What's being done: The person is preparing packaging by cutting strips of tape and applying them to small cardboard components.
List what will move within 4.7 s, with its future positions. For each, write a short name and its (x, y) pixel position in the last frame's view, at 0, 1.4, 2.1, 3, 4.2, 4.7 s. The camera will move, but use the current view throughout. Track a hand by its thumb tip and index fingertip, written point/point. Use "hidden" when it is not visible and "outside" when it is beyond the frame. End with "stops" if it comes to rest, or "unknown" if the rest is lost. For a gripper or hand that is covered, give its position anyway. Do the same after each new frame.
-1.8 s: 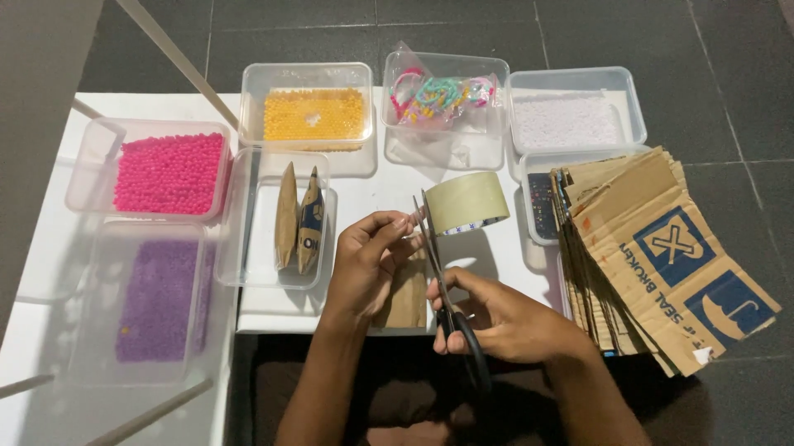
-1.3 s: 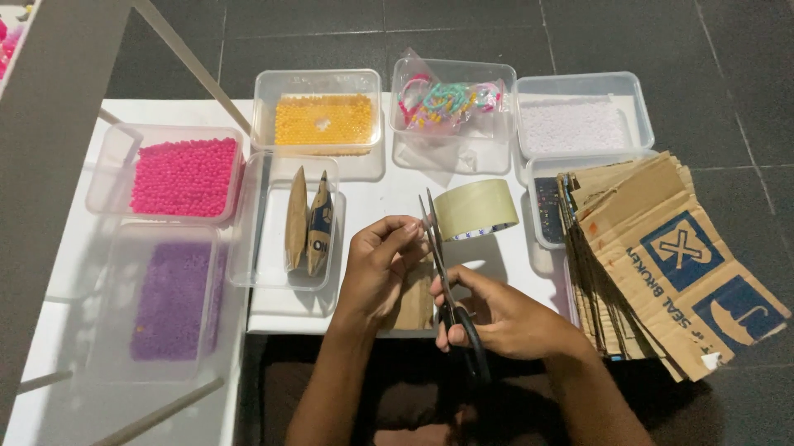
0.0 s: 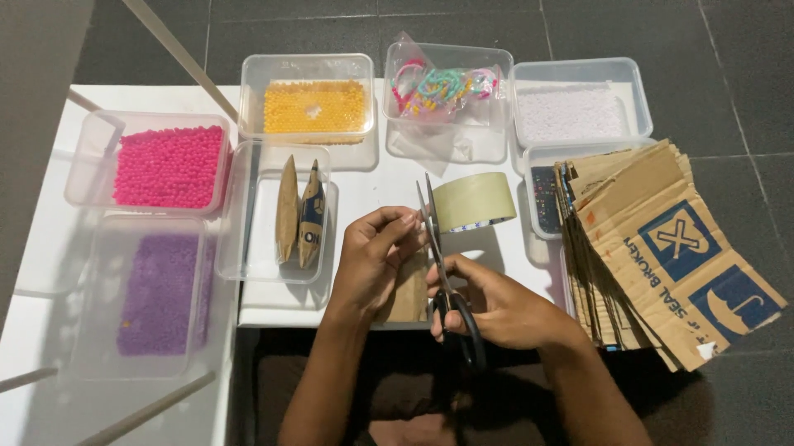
black-handled scissors: (444, 285) (450, 285) (462, 282) (462, 254) (463, 245) (463, 245)
small folded cardboard pouch: (404, 286) (404, 286) (404, 286) (404, 286) (404, 271) (414, 247)
strip of clear tape: hidden hidden (429, 222) (419, 246) (471, 243) (478, 256)
left hand: (412, 217)/(416, 221) (427, 217)/(428, 218) (417, 217)/(421, 216) (406, 234)/(412, 231) (409, 238)/(381, 213) (425, 248)/(418, 227)
right hand: (442, 317)/(429, 286) (441, 315)/(434, 284) (448, 306)/(450, 277) (463, 286)/(477, 263) (467, 252)/(474, 244) (476, 263)/(483, 264)

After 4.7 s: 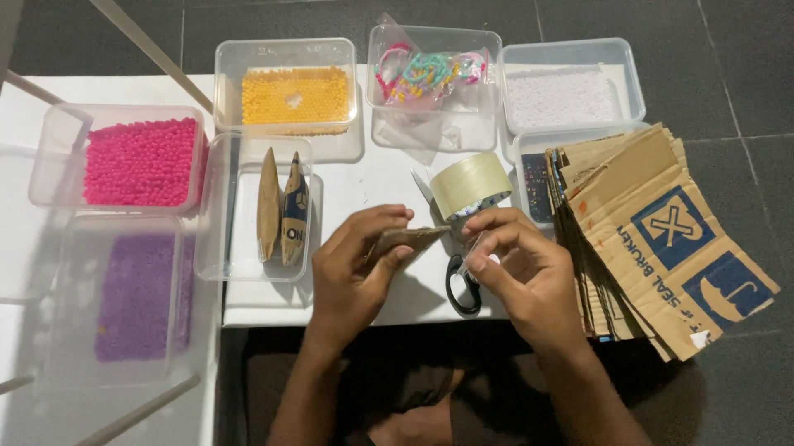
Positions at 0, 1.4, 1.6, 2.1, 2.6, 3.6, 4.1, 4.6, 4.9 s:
small folded cardboard pouch: (404, 245) (429, 267) (430, 267) (431, 265) (438, 268) (439, 293) (429, 291) (425, 291) (419, 273)
left hand: (416, 246)/(408, 223) (453, 288)/(443, 244) (454, 283)/(443, 246) (442, 274)/(440, 252) (442, 281)/(443, 259) (457, 310)/(437, 275) (455, 305)/(442, 251) (443, 314)/(441, 282) (438, 289)/(437, 259)
right hand: (469, 260)/(476, 261) (449, 259)/(468, 264) (451, 257)/(468, 266) (452, 266)/(468, 270) (493, 263)/(506, 240) (460, 279)/(467, 290) (444, 276)/(449, 250) (441, 280)/(431, 255) (488, 226)/(483, 206)

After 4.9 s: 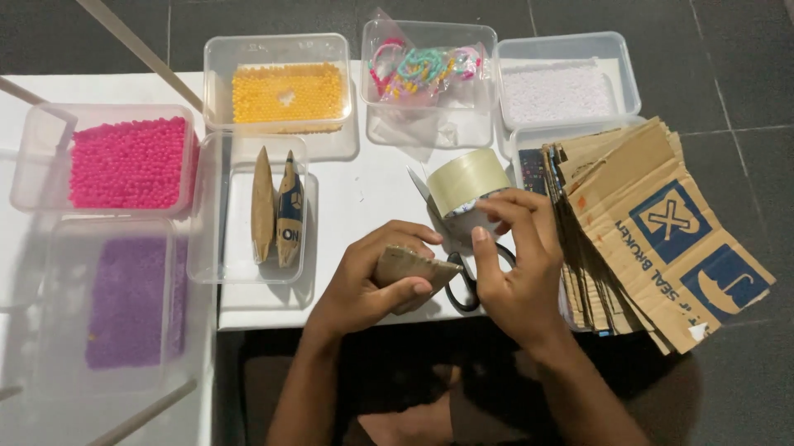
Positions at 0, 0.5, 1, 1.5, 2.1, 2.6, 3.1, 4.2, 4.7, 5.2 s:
roll of clear tape: (469, 183) (466, 192) (464, 203) (454, 197) (443, 212) (445, 212) (437, 220) (453, 225) stops
small folded cardboard pouch: (412, 273) (403, 255) (389, 246) stops
left hand: (432, 288)/(430, 258) (423, 250)/(396, 236) (404, 220)/(363, 183) (385, 216)/(380, 191) (421, 250)/(398, 209) (410, 239)/(405, 228) (391, 233)/(392, 239) (393, 241)/(394, 248) (409, 252)/(397, 227) (402, 245)/(400, 245)
right hand: (480, 224)/(475, 204) (466, 224)/(470, 199) (470, 238)/(480, 222) (461, 231)/(512, 188) (454, 243)/(484, 205) (445, 242)/(446, 220) (433, 249)/(433, 239) (442, 273)/(493, 178) (451, 276)/(504, 180) (446, 278)/(497, 182)

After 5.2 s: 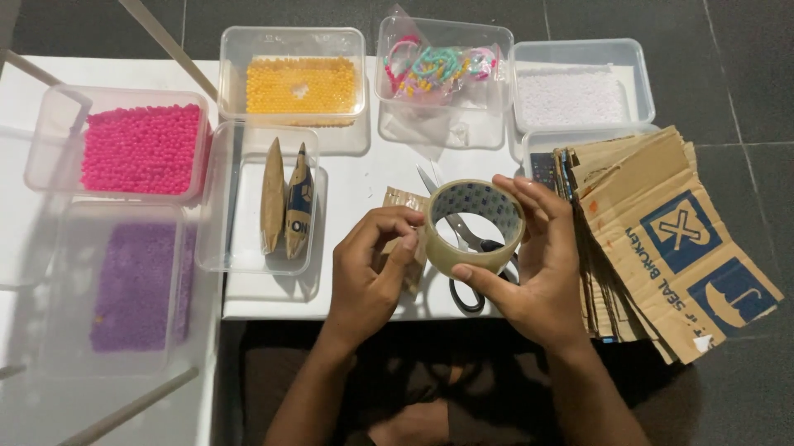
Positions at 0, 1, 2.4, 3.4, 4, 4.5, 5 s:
black-handled scissors: (462, 235) (462, 235) (462, 235) (464, 243) (492, 231) (451, 314) (448, 299)
roll of clear tape: (474, 227) (470, 227) (475, 222) (440, 181) (428, 166) (443, 174) (472, 190)
left hand: (416, 242)/(414, 242) (404, 233)/(404, 239) (402, 240)/(404, 246) (370, 209)/(375, 212) (362, 200)/(367, 204) (367, 208)/(378, 204) (392, 216)/(401, 216)
right hand: (459, 277)/(516, 183) (479, 260)/(493, 183) (480, 250)/(497, 183) (467, 282)/(472, 236) (474, 272)/(487, 204) (464, 368)/(448, 315) (452, 351)/(438, 302)

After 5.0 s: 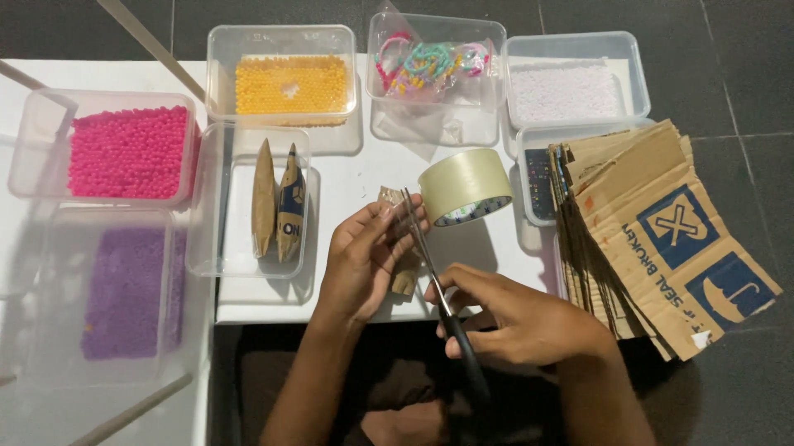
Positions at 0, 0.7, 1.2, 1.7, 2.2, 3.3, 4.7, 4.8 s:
black-handled scissors: (443, 297) (446, 286) (447, 282) (450, 283) (460, 270) (479, 243) stops
roll of clear tape: (465, 187) (481, 193) (481, 193) (478, 192) (418, 147) stops
strip of clear tape: hidden hidden hidden hidden (396, 212) (418, 245) (437, 245) (439, 242)
left hand: (386, 214)/(395, 214) (402, 214)/(408, 218) (402, 214)/(409, 218) (400, 212)/(409, 217) (383, 216)/(400, 217) (415, 246)/(425, 250) (421, 249)/(435, 248) (421, 248)/(436, 244)
right hand: (447, 349)/(433, 301) (448, 327)/(434, 296) (449, 322)/(433, 293) (448, 322)/(433, 292) (456, 318)/(456, 269) (442, 274)/(442, 244) (446, 249)/(453, 254) (450, 249)/(456, 252)

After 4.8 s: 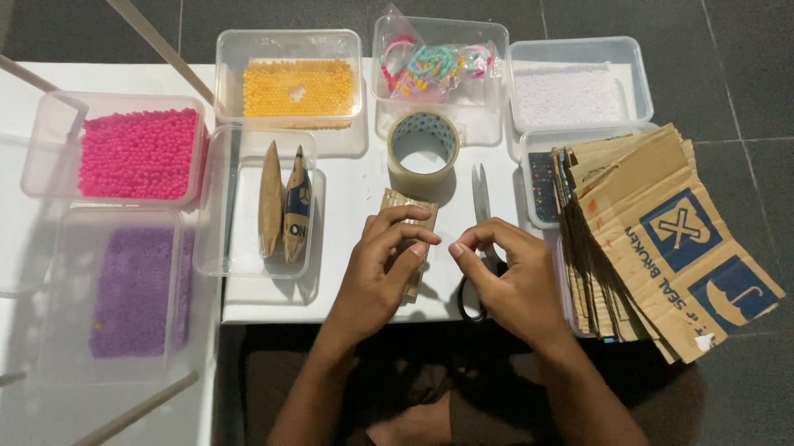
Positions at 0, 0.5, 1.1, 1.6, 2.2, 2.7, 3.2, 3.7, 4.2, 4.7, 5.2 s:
small folded cardboard pouch: (404, 244) (403, 243) (429, 260) (437, 264) (434, 270) (438, 275) (438, 277) (439, 267) (442, 266) (436, 272) (438, 265)
strip of clear tape: (443, 243) (467, 215) (471, 180) (478, 190) (491, 190) (480, 199) (482, 197) (480, 188) (490, 187) (483, 188) (480, 238)
left hand: (425, 248)/(440, 245) (420, 273)/(410, 236) (428, 300)/(415, 242) (436, 288)/(429, 249) (437, 291)/(428, 266) (430, 295)/(430, 265) (429, 260)/(439, 252) (432, 243)/(443, 238) (437, 246)/(451, 237) (424, 243)/(434, 247) (432, 243)/(441, 243)
right hand: (454, 250)/(459, 253) (457, 245)/(469, 207) (438, 278)/(484, 194) (442, 289)/(498, 201) (449, 282)/(510, 194) (452, 282)/(492, 202) (460, 266)/(499, 200) (455, 253)/(499, 192) (461, 248)/(507, 192) (454, 262)/(501, 192) (465, 257)/(482, 251)

